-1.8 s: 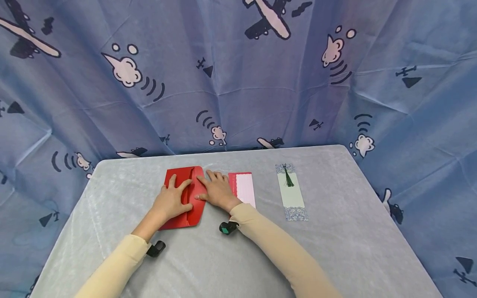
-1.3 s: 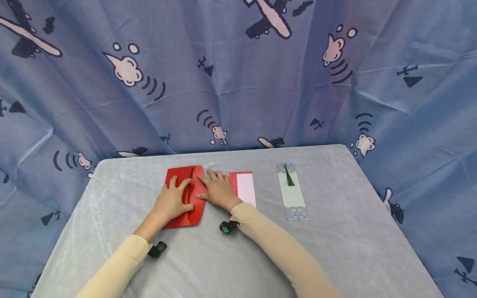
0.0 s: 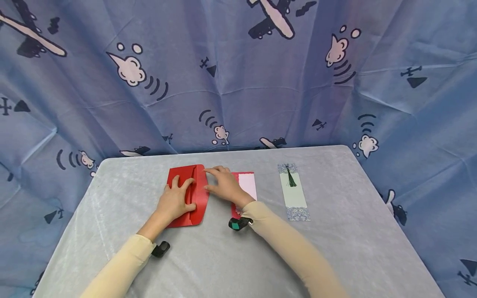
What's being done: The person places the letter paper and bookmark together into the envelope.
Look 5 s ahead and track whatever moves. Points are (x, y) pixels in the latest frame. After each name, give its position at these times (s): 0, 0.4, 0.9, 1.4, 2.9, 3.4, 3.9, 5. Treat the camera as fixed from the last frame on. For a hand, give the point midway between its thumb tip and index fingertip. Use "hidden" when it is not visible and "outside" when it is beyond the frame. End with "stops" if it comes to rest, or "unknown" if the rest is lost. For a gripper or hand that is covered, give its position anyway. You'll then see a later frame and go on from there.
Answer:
right hand: (212, 178) (228, 176) (248, 181) (256, 186) (254, 188) (255, 188) (257, 188) (253, 181)

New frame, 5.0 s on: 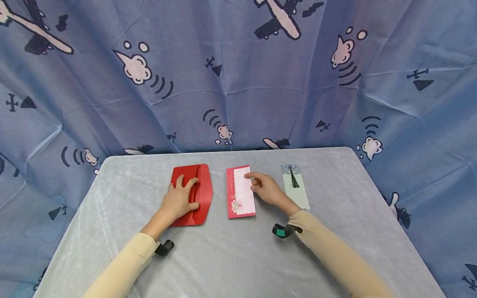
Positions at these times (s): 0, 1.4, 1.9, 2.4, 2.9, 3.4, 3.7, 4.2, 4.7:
pink floral letter paper: (240, 191) (219, 191) (217, 192) (213, 192) (211, 191) (209, 191) stops
right hand: (257, 182) (235, 181) (234, 182) (231, 182) (228, 181) (226, 181) (224, 181) stops

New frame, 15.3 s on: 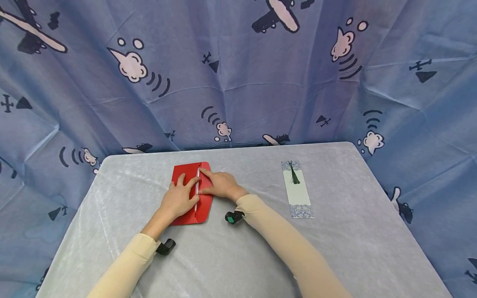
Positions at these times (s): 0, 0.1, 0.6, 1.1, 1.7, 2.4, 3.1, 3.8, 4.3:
right hand: (208, 180) (208, 180) (207, 180) (206, 180) (208, 180) (211, 179) (225, 176) (272, 172) (301, 168)

